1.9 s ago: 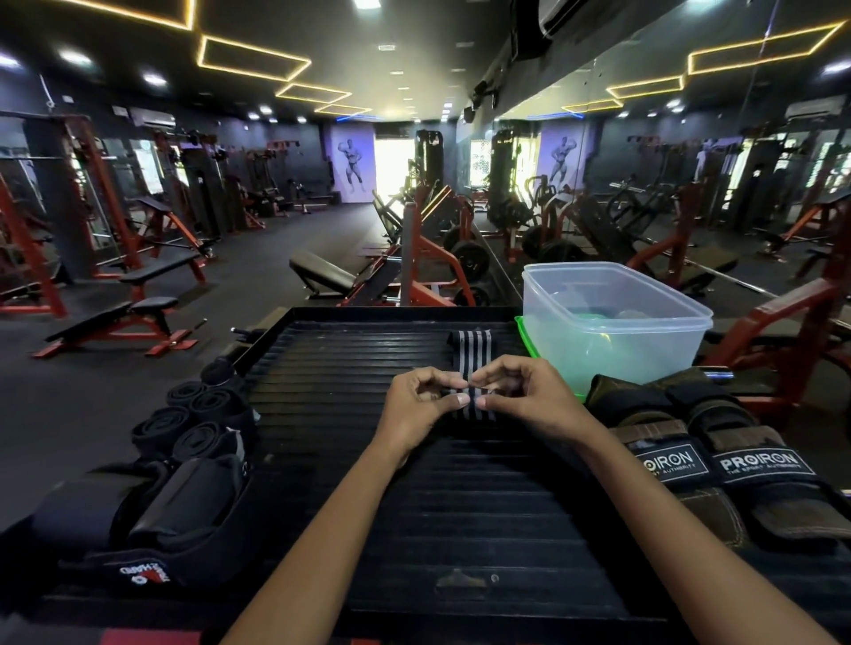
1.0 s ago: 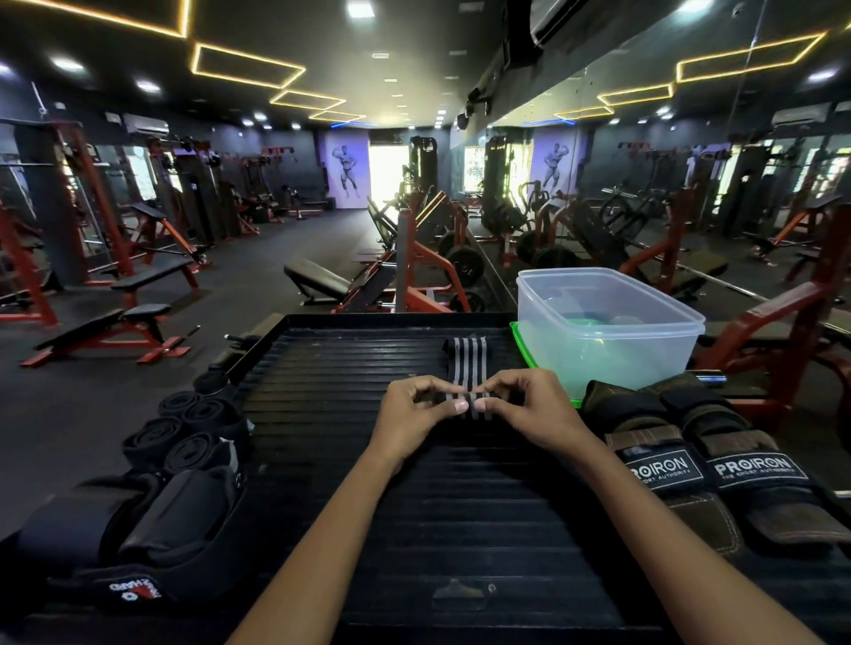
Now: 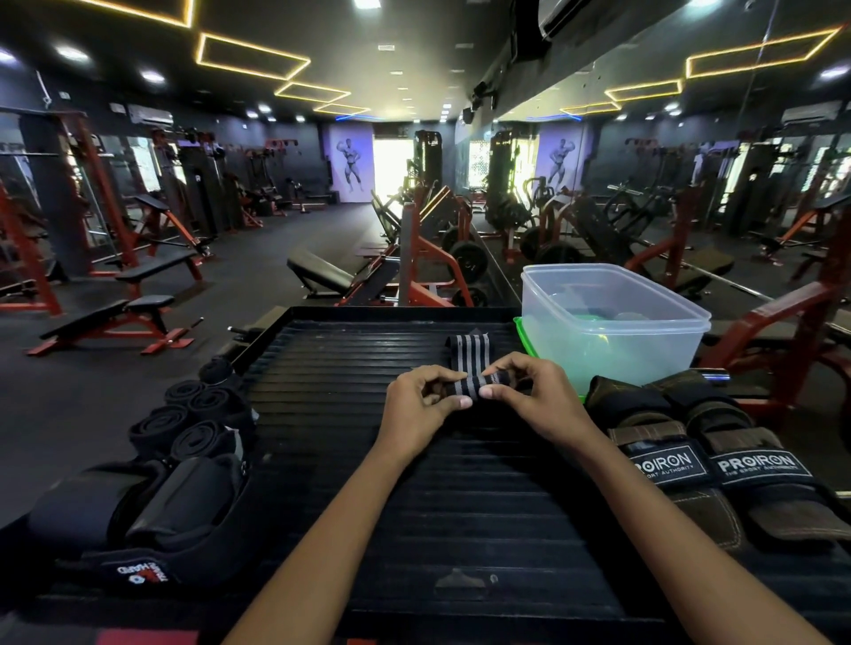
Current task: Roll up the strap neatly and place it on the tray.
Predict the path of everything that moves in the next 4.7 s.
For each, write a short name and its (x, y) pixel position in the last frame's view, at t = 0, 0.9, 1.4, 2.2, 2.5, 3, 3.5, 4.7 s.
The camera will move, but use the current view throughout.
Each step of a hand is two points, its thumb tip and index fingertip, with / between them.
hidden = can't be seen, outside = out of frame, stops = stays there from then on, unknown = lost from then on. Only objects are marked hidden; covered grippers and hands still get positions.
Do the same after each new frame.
left hand: (470, 399)/(467, 375) (467, 393)/(472, 380) (472, 388)/(469, 386) (461, 374)/(461, 393) (469, 391)/(474, 382) (467, 385)/(468, 370) stops
right hand: (480, 390)/(486, 379) (477, 403)/(490, 383) (481, 400)/(482, 379) (474, 402)/(478, 375) (479, 392)/(481, 382) (475, 390)/(479, 386) (478, 388)/(479, 372) (482, 380)/(480, 363)

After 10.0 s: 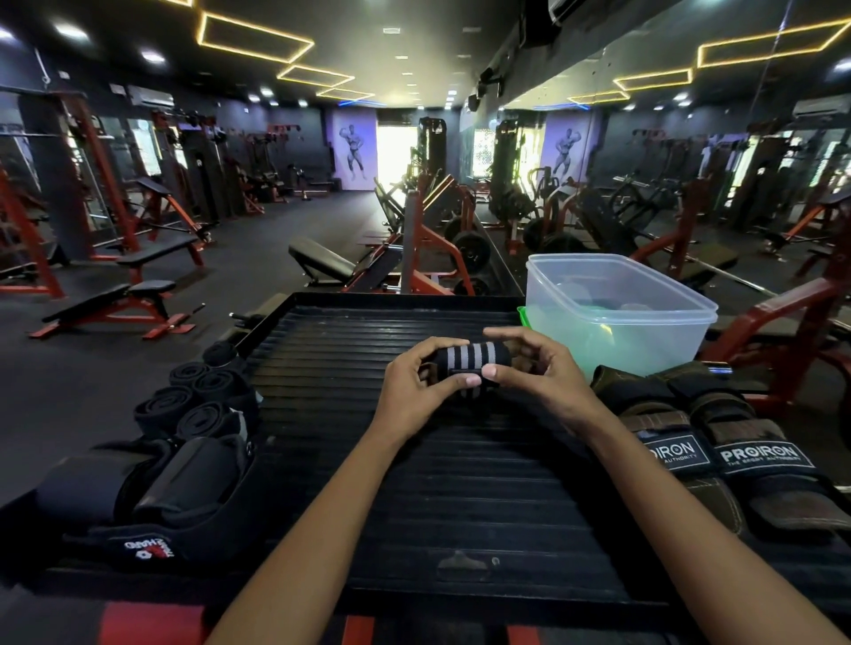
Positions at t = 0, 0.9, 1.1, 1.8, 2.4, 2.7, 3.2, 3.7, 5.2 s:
left hand: (477, 380)/(469, 345) (481, 383)/(465, 330) (481, 382)/(457, 325) (481, 400)/(464, 350) (480, 378)/(470, 329) (468, 369)/(460, 336) (466, 369)/(453, 331) (467, 369)/(452, 334) (472, 369)/(462, 343)
right hand: (485, 374)/(484, 340) (489, 376)/(485, 338) (499, 364)/(497, 327) (492, 373)/(492, 334) (497, 373)/(492, 339) (486, 371)/(503, 336) (478, 371)/(495, 326) (482, 364)/(492, 320) (479, 372)/(486, 347)

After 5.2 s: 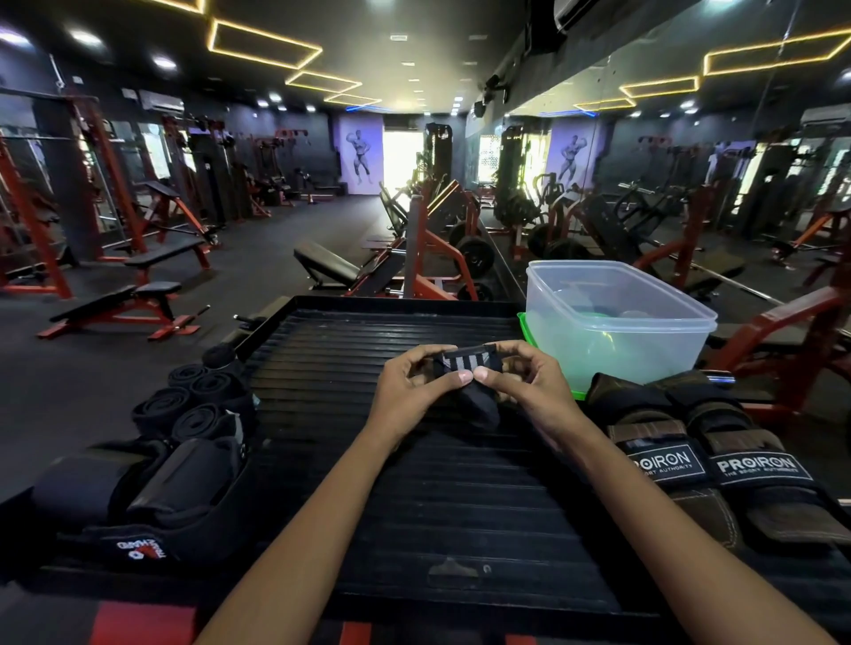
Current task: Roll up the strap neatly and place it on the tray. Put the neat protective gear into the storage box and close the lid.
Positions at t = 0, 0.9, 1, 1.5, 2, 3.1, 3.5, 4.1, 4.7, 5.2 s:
black strap with grey stripes: (469, 368) (471, 380) (470, 380) (468, 375) (440, 389) (247, 364) stops
clear plastic storage box: (617, 324) (617, 324) (617, 324) (617, 324) (617, 324) (617, 324) (617, 324) (617, 324) (596, 332) (592, 333)
left hand: (467, 375)/(458, 348) (461, 361)/(460, 365) (466, 370)/(465, 354) (462, 364)/(465, 352) (395, 379)/(394, 359) (176, 349)/(203, 334) (208, 344)/(232, 336) (364, 330)/(372, 316) (560, 301)/(552, 316) (574, 310)/(569, 310)
right hand: (474, 378)/(482, 352) (466, 380)/(469, 355) (470, 373)/(471, 358) (468, 381)/(481, 347) (433, 404)/(437, 372) (245, 386)/(241, 356) (269, 389)/(271, 345) (423, 354)/(431, 328) (638, 291)/(643, 280) (685, 310)/(689, 295)

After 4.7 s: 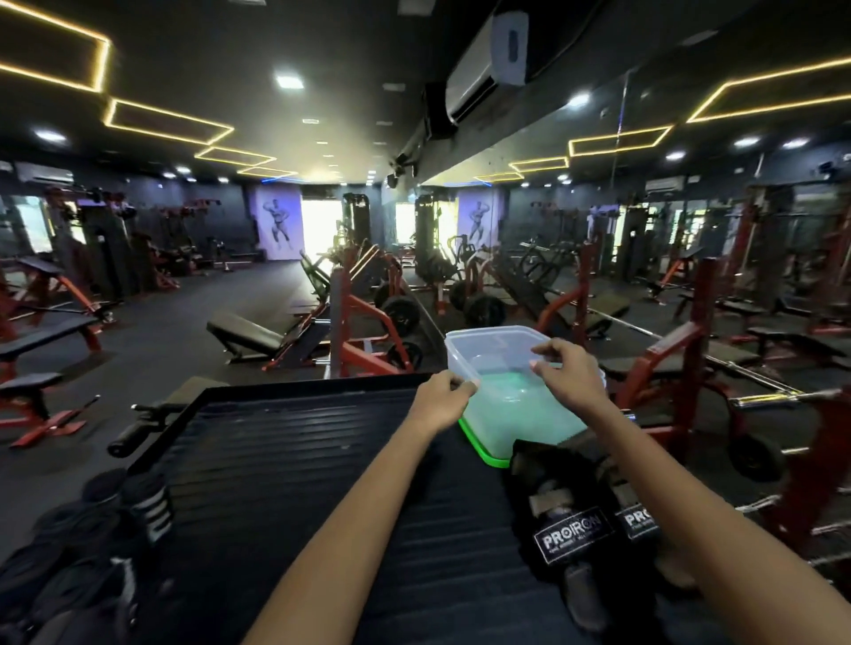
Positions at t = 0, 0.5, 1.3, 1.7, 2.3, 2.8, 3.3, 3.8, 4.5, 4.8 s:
clear plastic storage box: (516, 388) (513, 389) (384, 468) (392, 493) (384, 508) (375, 511) stops
pair of black padded wraps with logo: (66, 625) (66, 625) (66, 625) (66, 625) (66, 625) (66, 625) outside outside outside (86, 560)
left hand: (474, 378)/(470, 391) (489, 381)/(485, 381) (278, 483)/(276, 452) (269, 531)/(263, 486) (268, 543)/(262, 494) (78, 611)/(111, 550) outside outside outside outside
right hand: (539, 361)/(541, 351) (580, 372)/(581, 358) (456, 455)/(449, 439) (468, 494)/(458, 475) (469, 502)/(463, 491) (159, 644)/(163, 578) outside/(67, 594) outside/(70, 631) outside/(56, 612) outside/(102, 522)

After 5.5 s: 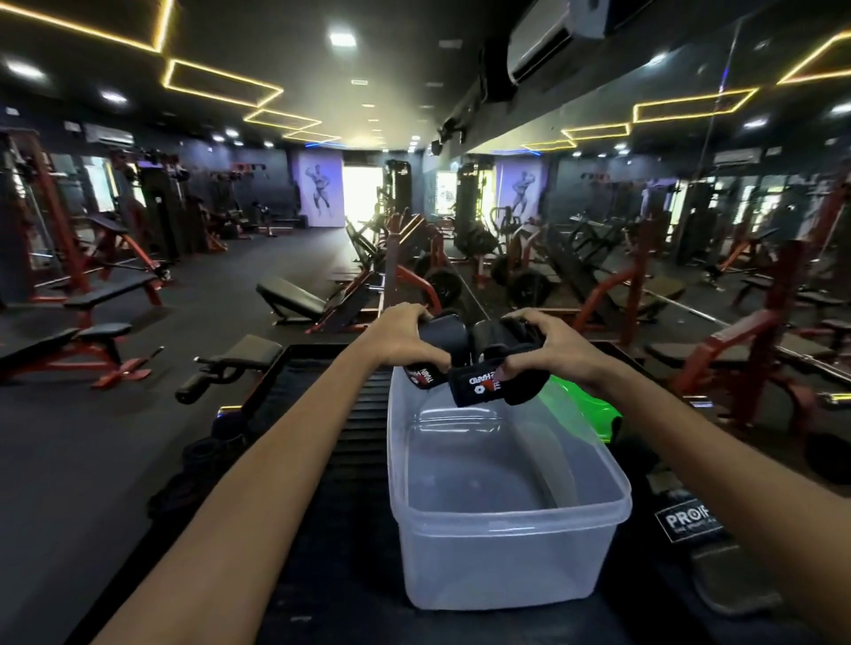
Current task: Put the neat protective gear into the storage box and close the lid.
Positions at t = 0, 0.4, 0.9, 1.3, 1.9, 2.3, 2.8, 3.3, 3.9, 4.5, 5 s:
pair of black padded wraps with logo: (475, 359) (468, 382) (467, 411) stops
left hand: (449, 363)/(433, 322) (442, 387)/(432, 351) (444, 426)/(427, 396) (441, 427)/(429, 397) (447, 425)/(436, 392) (445, 427)/(436, 393) (446, 432)/(439, 395) (464, 401)/(453, 373) (679, 414)/(660, 390) (714, 523)/(663, 473) (694, 507)/(637, 474)
right hand: (503, 380)/(495, 335) (502, 403)/(490, 357) (486, 424)/(489, 378) (496, 440)/(485, 386) (485, 429)/(484, 375) (482, 435)/(483, 375) (472, 431)/(487, 375) (505, 386)/(515, 372) (675, 423)/(680, 413) (792, 495)/(796, 489) (811, 493)/(802, 475)

